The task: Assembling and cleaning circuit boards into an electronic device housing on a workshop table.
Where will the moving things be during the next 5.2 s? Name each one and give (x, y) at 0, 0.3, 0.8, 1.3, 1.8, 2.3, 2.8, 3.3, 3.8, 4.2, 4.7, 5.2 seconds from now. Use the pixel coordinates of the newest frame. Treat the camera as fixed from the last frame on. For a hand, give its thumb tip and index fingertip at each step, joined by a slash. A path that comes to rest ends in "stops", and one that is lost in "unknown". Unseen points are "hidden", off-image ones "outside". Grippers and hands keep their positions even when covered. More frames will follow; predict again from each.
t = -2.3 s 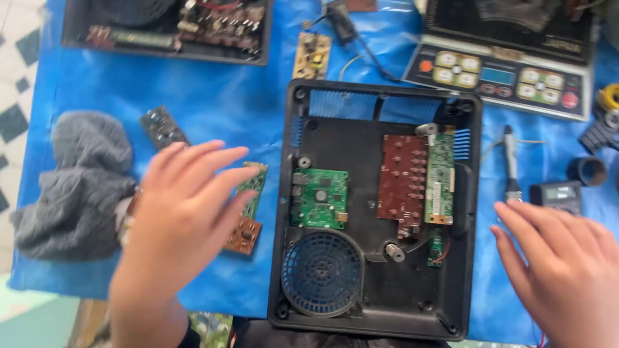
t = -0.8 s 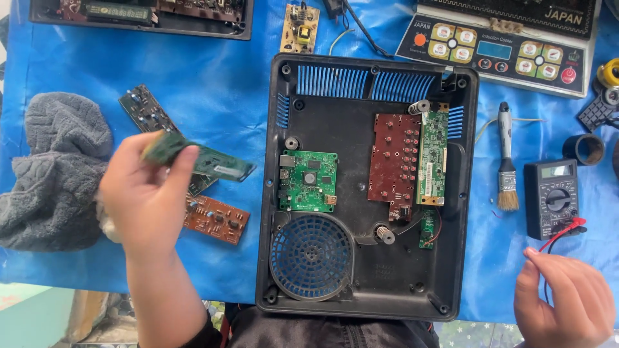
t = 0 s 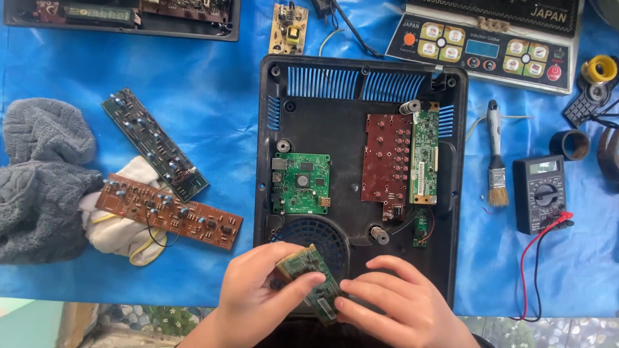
long green circuit board with white label: (314, 283) (322, 274) (313, 236) (340, 209) (341, 215) stops
maroon button circuit board: (387, 163) (387, 163) (387, 163) (385, 159) (348, 212) (354, 206) (356, 211) (339, 200) (334, 188) (322, 187) (341, 202) (331, 200)
small paintbrush: (495, 157) (495, 157) (495, 157) (495, 157) (495, 157) (500, 148) (558, 161) (391, 222) (367, 264) (348, 287) (368, 280) (470, 216)
left hand: (319, 274)/(310, 261) (327, 259)/(321, 250) (304, 219)/(307, 191) (323, 196)/(329, 190) (328, 212)/(363, 184) (315, 185)/(355, 185) (311, 186)/(356, 182) (286, 198)/(334, 160) (283, 234)/(303, 154) (281, 244)/(271, 165) (288, 258)/(285, 178) (265, 244)/(261, 166)
right hand: (338, 315)/(339, 302) (336, 315)/(339, 294) (412, 212)/(412, 200) (401, 207)/(407, 211) (385, 291)/(380, 273) (488, 142)/(491, 126) (563, 168)/(572, 161) (398, 259)/(378, 255) (419, 339)/(404, 324) (382, 340)/(352, 321) (409, 340)/(372, 313) (468, 263)/(464, 249)

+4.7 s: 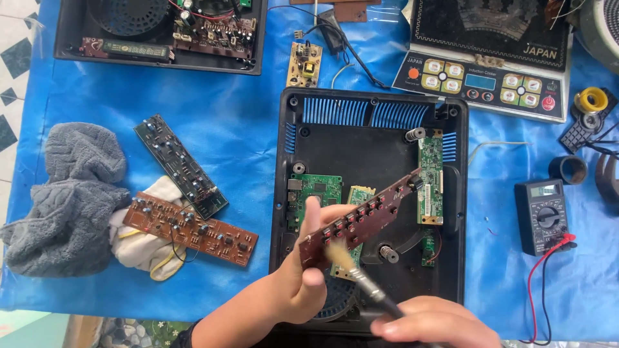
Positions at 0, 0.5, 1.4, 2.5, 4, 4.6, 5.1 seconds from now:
maroon button circuit board: (356, 222) (346, 221) (355, 250) (332, 249) (382, 213) (390, 184) (392, 184)
small paintbrush: (381, 297) (474, 237) (422, 274) (378, 310) (494, 243) stops
left hand: (311, 273)/(309, 201) (289, 260)/(284, 189) (275, 213)/(348, 177) (282, 223)/(362, 237) (378, 205)/(383, 187) (389, 178)/(383, 162) (391, 176)/(377, 157)
right hand: outside/(386, 328) (474, 281)/(470, 267) (380, 325)/(397, 297) (400, 339)/(382, 324) (403, 261)/(406, 231) (426, 199)/(427, 187) (415, 212)/(431, 189)

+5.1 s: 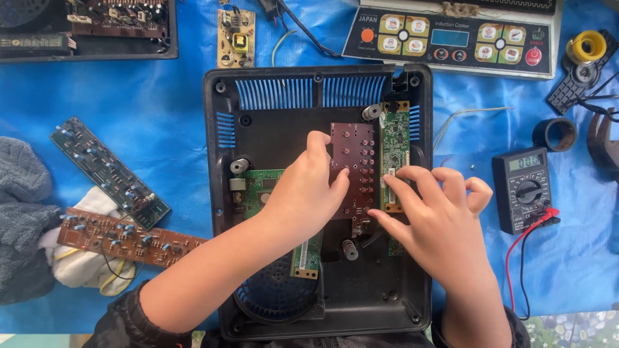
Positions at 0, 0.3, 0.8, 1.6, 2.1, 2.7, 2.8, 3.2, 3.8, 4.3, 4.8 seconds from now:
long green circuit board with white label: (309, 237) (309, 237) (313, 232) (312, 234) (334, 221) (363, 164) (341, 156) (278, 130) (288, 131) stops
maroon button circuit board: (353, 175) (356, 176) (356, 181) (356, 176) (345, 188) stops
left hand: (344, 171)/(330, 147) (346, 174)/(333, 167) (309, 184)/(315, 181) (323, 211)/(309, 198) (327, 201)/(306, 189) (261, 176)/(266, 162) (236, 158)/(253, 147) (219, 118)/(232, 112) (239, 125)/(240, 113) (253, 140)/(237, 117) (256, 142)/(234, 116)
right hand: (374, 209)/(390, 182) (385, 198)/(400, 181) (354, 222)/(348, 211) (350, 248)/(345, 224) (343, 249)/(349, 237) (373, 196)/(379, 205) (368, 175)/(357, 169) (298, 118)/(289, 114) (319, 130)/(312, 120) (308, 133)/(312, 135) (314, 134)/(320, 132)

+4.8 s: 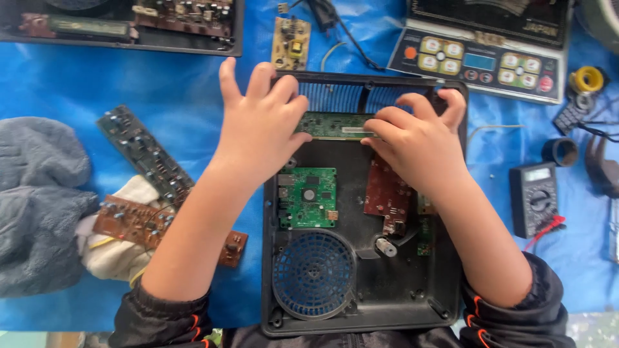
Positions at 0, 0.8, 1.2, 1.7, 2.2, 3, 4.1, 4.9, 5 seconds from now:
long orange-brown circuit board: (170, 231) (170, 231) (170, 231) (170, 231) (170, 231) (174, 238) stops
black cable with connector: (349, 37) (349, 37) (349, 37) (349, 37) (349, 37) (349, 37) (349, 37) (358, 31) (366, 34)
left hand: (307, 137)/(292, 111) (306, 136)/(293, 113) (309, 139)/(295, 111) (295, 103)/(291, 102) (156, 179)/(168, 175) (118, 231)/(99, 214) (125, 231)/(107, 215) stops
right hand: (366, 133)/(372, 131) (386, 215)/(393, 190) (399, 206)/(406, 187) (416, 207)/(430, 186) (449, 216)/(447, 203) (480, 243)/(477, 233) (479, 193)/(475, 180) (328, 5)/(316, 9) outside

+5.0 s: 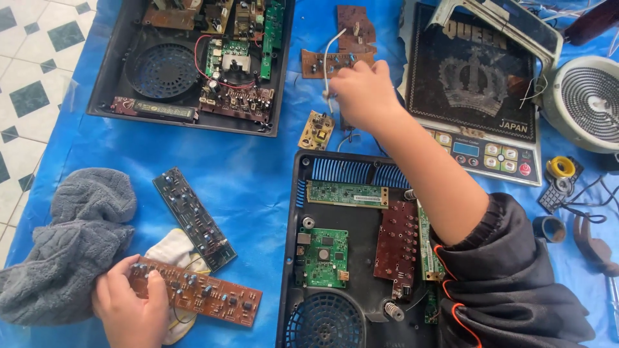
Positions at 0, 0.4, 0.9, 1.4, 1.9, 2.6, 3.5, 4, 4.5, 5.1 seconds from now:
small paintbrush: hidden hidden hidden hidden hidden (480, 285) (501, 339) (474, 300) (481, 295) (481, 308)
small tan board with yellow transformer: (316, 130) (316, 130) (316, 135) (344, 120) (386, 300) (385, 290) (388, 317) (383, 306) (379, 295) (389, 321)
left hand: (152, 278)/(135, 260) (152, 279)/(134, 259) (155, 279)/(137, 258) (140, 306)/(117, 293) (331, 323)/(368, 250) (363, 243)/(419, 265) (387, 269)/(421, 312) (378, 262)/(418, 299) (368, 254)/(407, 278) (383, 278)/(417, 310)
right hand: (350, 93)/(340, 96) (358, 79)/(360, 68) (342, 123)/(319, 124) (369, 110)/(364, 117) (412, 303)/(415, 302) (477, 287)/(490, 280) (517, 342)/(515, 336) (486, 309)/(485, 304) (484, 302)/(484, 301) (489, 326)/(496, 330)

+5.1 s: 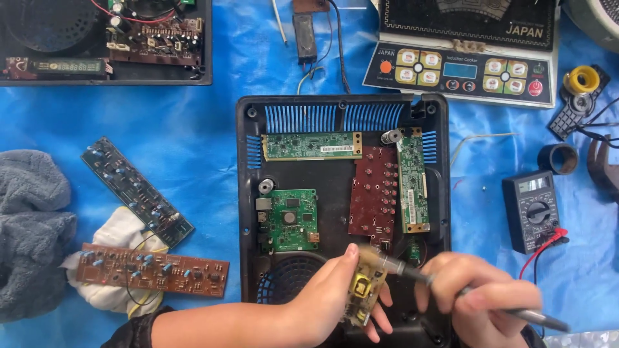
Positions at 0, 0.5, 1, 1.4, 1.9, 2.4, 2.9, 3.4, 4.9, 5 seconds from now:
small paintbrush: (457, 288) (427, 296) (406, 310) (345, 343) (427, 332) (505, 283) (468, 233) (468, 233) (501, 254) (508, 266)
small tan board with yellow transformer: (364, 287) (357, 280) (345, 265) (348, 271) (343, 263) (282, 189) (304, 216) (315, 196) (345, 237) (342, 229)
left hand: (356, 242)/(396, 271) (345, 239)/(388, 260) (318, 234)/(373, 228) (325, 247)/(374, 232) (321, 239)/(366, 221) (279, 175)/(289, 171) (324, 213)/(325, 222) (309, 183)/(330, 173) (333, 206)/(374, 207) (328, 201)/(368, 201)
right hand: (466, 308)/(474, 312) (469, 340)/(460, 338) outside outside (473, 346)/outside (507, 252)/(517, 247) (334, 227)/(317, 190) (345, 201)/(339, 179) (508, 269)/(528, 266) (522, 264)/(548, 291)

